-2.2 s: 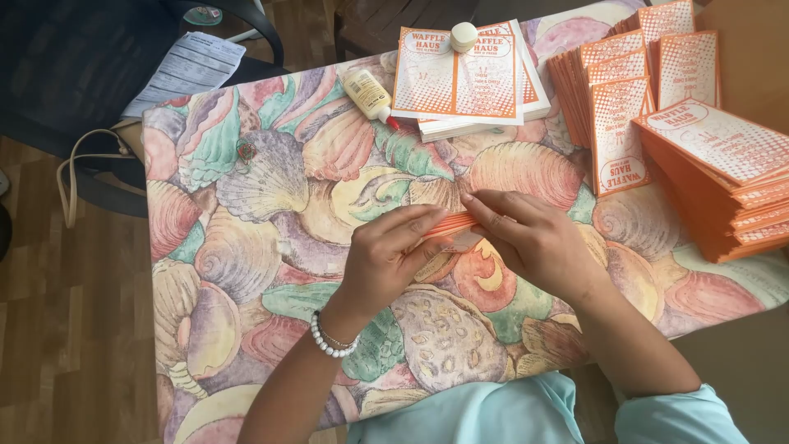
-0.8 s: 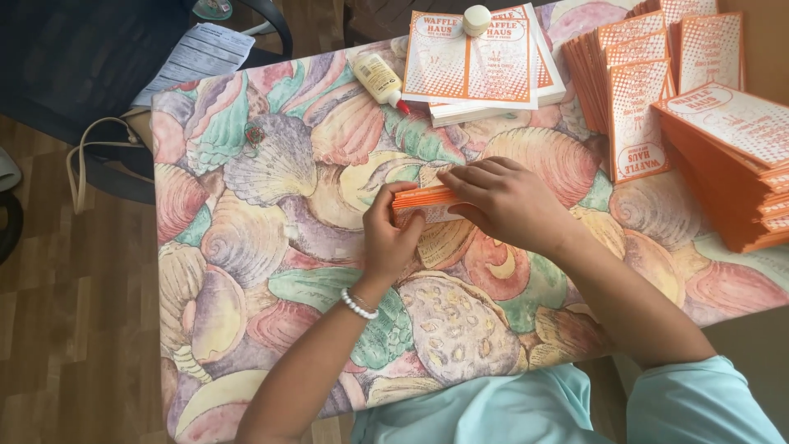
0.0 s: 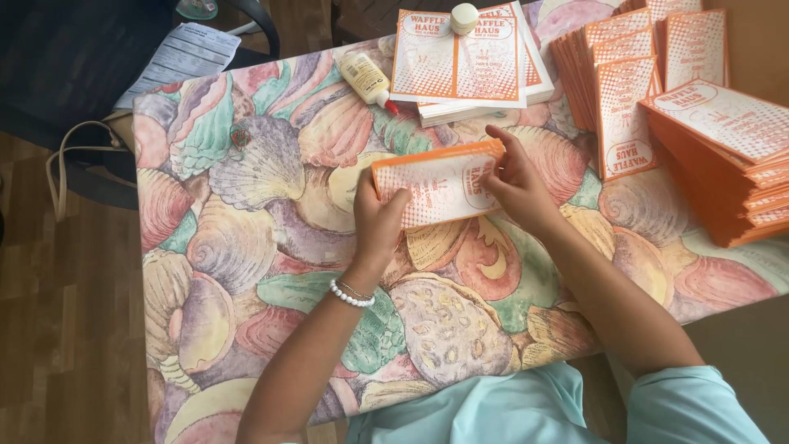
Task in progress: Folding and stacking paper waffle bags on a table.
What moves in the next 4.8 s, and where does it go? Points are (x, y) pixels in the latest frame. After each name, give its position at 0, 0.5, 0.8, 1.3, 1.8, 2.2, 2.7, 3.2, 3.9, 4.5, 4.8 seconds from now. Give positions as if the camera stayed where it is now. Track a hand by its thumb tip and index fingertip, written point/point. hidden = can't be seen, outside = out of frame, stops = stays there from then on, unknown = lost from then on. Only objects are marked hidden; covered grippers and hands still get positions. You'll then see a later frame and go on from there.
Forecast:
small stack of orange-and-white waffle bags: (438, 184) (444, 180) (447, 180) (452, 205) (440, 271) stops
folded orange-and-white waffle bag: (721, 118) (721, 118) (721, 118) (731, 120) (500, 206) (423, 203) (430, 222) (441, 211) (441, 241) (392, 226) (437, 236)
folded orange-and-white waffle bag: hidden hidden hidden hidden hidden hidden hidden (462, 189) (634, 80) (519, 179) (654, 104)
left hand: (405, 197)/(392, 176) (442, 203)/(432, 161) (446, 200)/(435, 159) (459, 231)/(437, 184) (491, 250)/(471, 187) (404, 196)/(399, 187) (397, 200)/(396, 201) (380, 199)/(381, 195) (375, 211)/(394, 208) (377, 201)/(378, 200) (392, 218)/(416, 207)
right hand: (490, 187)/(493, 132) (489, 176)/(517, 115) (689, 162)/(746, 96) (781, 125)/(783, 127) (534, 200)/(514, 209) (485, 213)/(480, 169) (496, 158)/(491, 144) (480, 189)/(486, 170) (628, 117)/(620, 83) (563, 168)/(554, 158) (663, 121)/(691, 70)

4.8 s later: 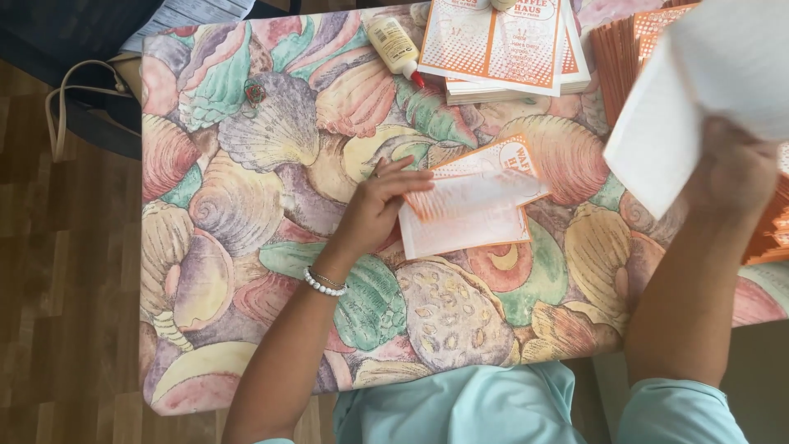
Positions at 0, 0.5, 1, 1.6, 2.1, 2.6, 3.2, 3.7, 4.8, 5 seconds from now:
folded orange-and-white waffle bag: (466, 213) (491, 206) (494, 227) (494, 227) (494, 227) (494, 227) (494, 227) hidden hidden hidden
folded orange-and-white waffle bag: hidden (754, 129) (741, 129) (474, 124) (439, 191) (487, 178) (409, 121) (340, 73) (448, 117) (480, 146)
folded orange-and-white waffle bag: hidden hidden hidden hidden hidden hidden (604, 118) (488, 204) stops
left hand: (407, 194)/(433, 186) (434, 194)/(453, 170) (464, 237)/(468, 197) (454, 146)/(442, 114) (418, 158)/(433, 135) (427, 151)/(433, 149) (348, 120)/(350, 117) (275, 98)/(272, 92) (368, 117)/(356, 106) (407, 135)/(400, 136)
right hand: (702, 124)/(744, 71) (551, 200)/(528, 144) (758, 157)/(769, 150) (481, 231)/(461, 155) (494, 174)/(478, 173) (514, 160)/(556, 88) (621, 128)/(625, 113) (536, 214)/(508, 153) (601, 168)/(576, 131) (678, 123)/(724, 75)

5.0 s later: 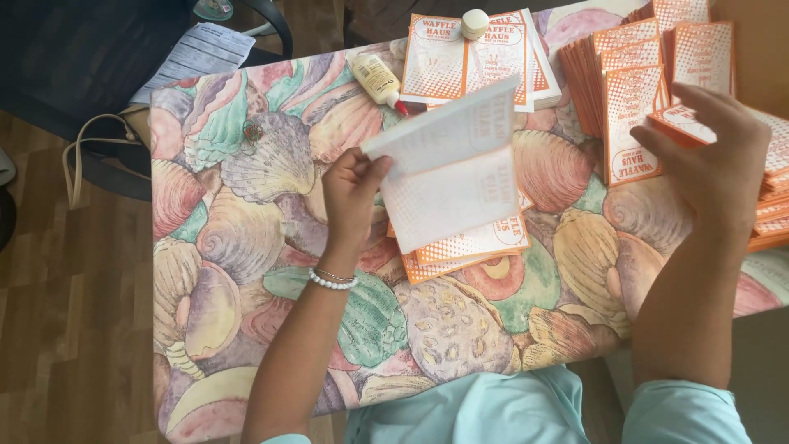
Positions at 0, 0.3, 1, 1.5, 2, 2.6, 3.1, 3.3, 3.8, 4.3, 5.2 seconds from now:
folded orange-and-white waffle bag: (450, 166) (467, 183) (457, 220) (457, 220) (457, 220) (457, 220) hidden hidden hidden hidden hidden
folded orange-and-white waffle bag: hidden (737, 134) (727, 132) (706, 135) (439, 141) (446, 156) (444, 164) (355, 120) (440, 155) (343, 112) (463, 208)
folded orange-and-white waffle bag: hidden hidden hidden hidden hidden hidden (463, 158) (483, 160) (450, 154) (464, 207) hidden
left hand: (390, 161)/(384, 162) (406, 170)/(401, 160) (389, 194)/(420, 193) (475, 198)/(474, 160) (389, 148)/(394, 133) (384, 147)/(388, 131) (381, 147)/(393, 145) (311, 129)/(311, 122) (375, 141)/(386, 141) (278, 115)/(298, 110) (400, 176)/(430, 173)
right hand: (637, 130)/(671, 84) (506, 160)/(526, 102) (771, 179)/(744, 165) (773, 104)/(730, 112) (510, 159)/(513, 146) (578, 144)/(515, 67) (495, 126)/(546, 132) (523, 142)/(520, 124) (489, 144)/(498, 72) (499, 192)/(489, 181) (764, 132)/(743, 127)

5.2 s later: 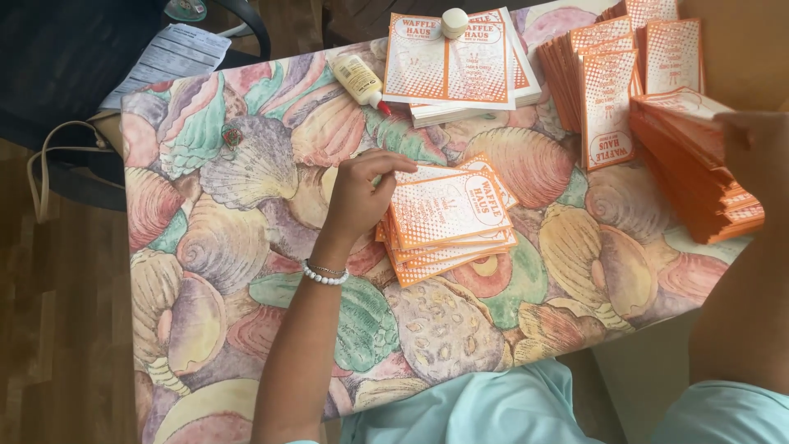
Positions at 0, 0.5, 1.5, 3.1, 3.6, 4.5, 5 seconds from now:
folded orange-and-white waffle bag: (684, 113) (459, 160) (430, 144) (412, 153) (452, 201) (429, 231) (429, 231)
folded orange-and-white waffle bag: hidden hidden (437, 144) (426, 256) stops
folded orange-and-white waffle bag: hidden hidden hidden (683, 123) (692, 118) (425, 150) (414, 171)
left hand: (386, 175)/(416, 171) (433, 159)/(433, 169) (365, 134)/(371, 128) (356, 152)/(365, 143) (382, 197)/(415, 208) (405, 151)/(409, 150) (379, 152)/(350, 160)
right hand: (733, 122)/(714, 118) (482, 178)/(534, 84) (475, 127)/(481, 107) (532, 197)/(505, 180) (704, 165)/(711, 149) (462, 175)/(505, 65) (458, 163)/(485, 143)

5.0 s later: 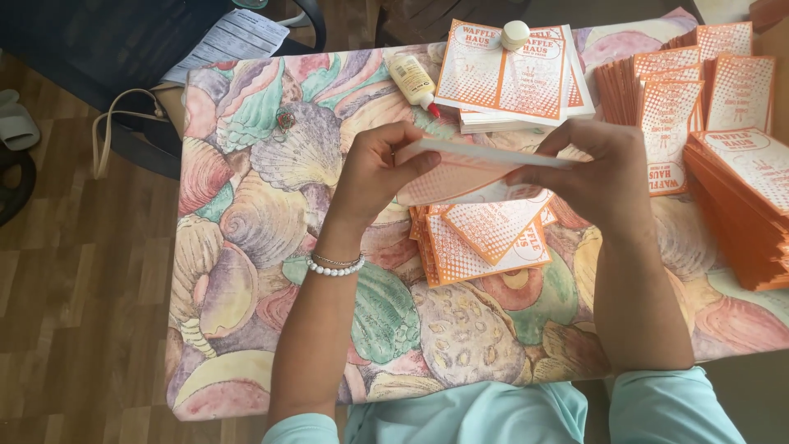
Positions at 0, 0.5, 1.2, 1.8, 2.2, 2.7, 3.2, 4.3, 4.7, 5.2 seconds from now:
folded orange-and-white waffle bag: (475, 173) (487, 154) (348, 95) (491, 219) (477, 198) (484, 217) (460, 237) stops
folded orange-and-white waffle bag: hidden hidden (510, 195) (661, 100) (551, 181) (641, 111) (520, 218) (503, 216) stops
folded orange-and-white waffle bag: hidden hidden hidden hidden hidden (755, 159) hidden (482, 131) (489, 151) (506, 164)
left hand: (438, 151)/(409, 155) (428, 132)/(425, 117) (277, 90)/(281, 90) (422, 186)/(453, 186) (460, 167)/(462, 155) (413, 193)/(450, 203) (488, 207)/(512, 186) (454, 145)/(441, 163) (377, 165)/(408, 111) (446, 157)/(445, 148)
right hand: (511, 171)/(542, 155) (563, 154)/(545, 87) (542, 163)/(543, 155) (668, 132)/(682, 134) (587, 162)/(587, 140) (642, 148)/(663, 155) (688, 177)/(682, 111) (546, 194)/(589, 71) (541, 171)/(560, 155) (579, 155)/(584, 126)

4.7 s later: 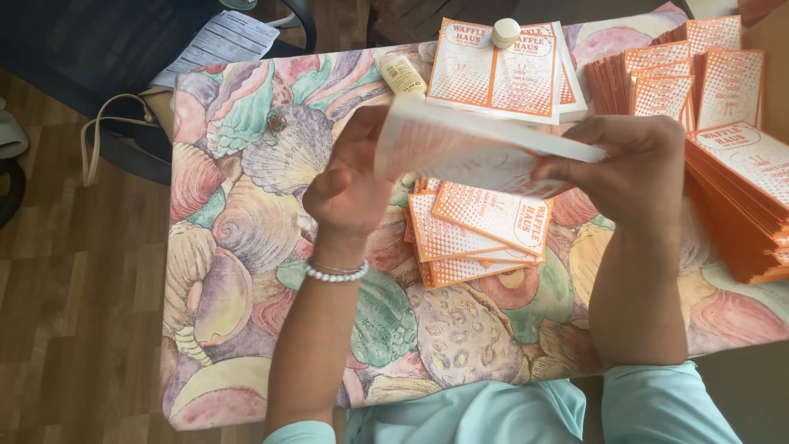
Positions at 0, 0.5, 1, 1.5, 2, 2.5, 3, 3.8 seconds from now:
folded orange-and-white waffle bag: (481, 150) (499, 164) (499, 141) (368, 96) (453, 131) (460, 157) (453, 135) (476, 235)
folded orange-and-white waffle bag: hidden hidden hidden (491, 209) (543, 220) hidden hidden hidden
folded orange-and-white waffle bag: hidden hidden hidden hidden hidden (496, 159) (486, 219) hidden
folded orange-and-white waffle bag: hidden hidden hidden hidden hidden hidden (748, 158) (745, 133)
left hand: (366, 169)/(397, 113) (438, 158)/(436, 149) (420, 143)/(412, 122) (313, 100)/(314, 99) (386, 122)/(391, 114) (412, 134)/(404, 146) (381, 123)/(392, 118) (442, 161)/(466, 151)
right hand: (533, 171)/(552, 153) (571, 154)/(576, 124) (549, 122)/(566, 99) (548, 210)/(524, 194) (539, 195)/(526, 121) (551, 137)/(561, 117) (582, 222)/(542, 182) outside/(782, 148)

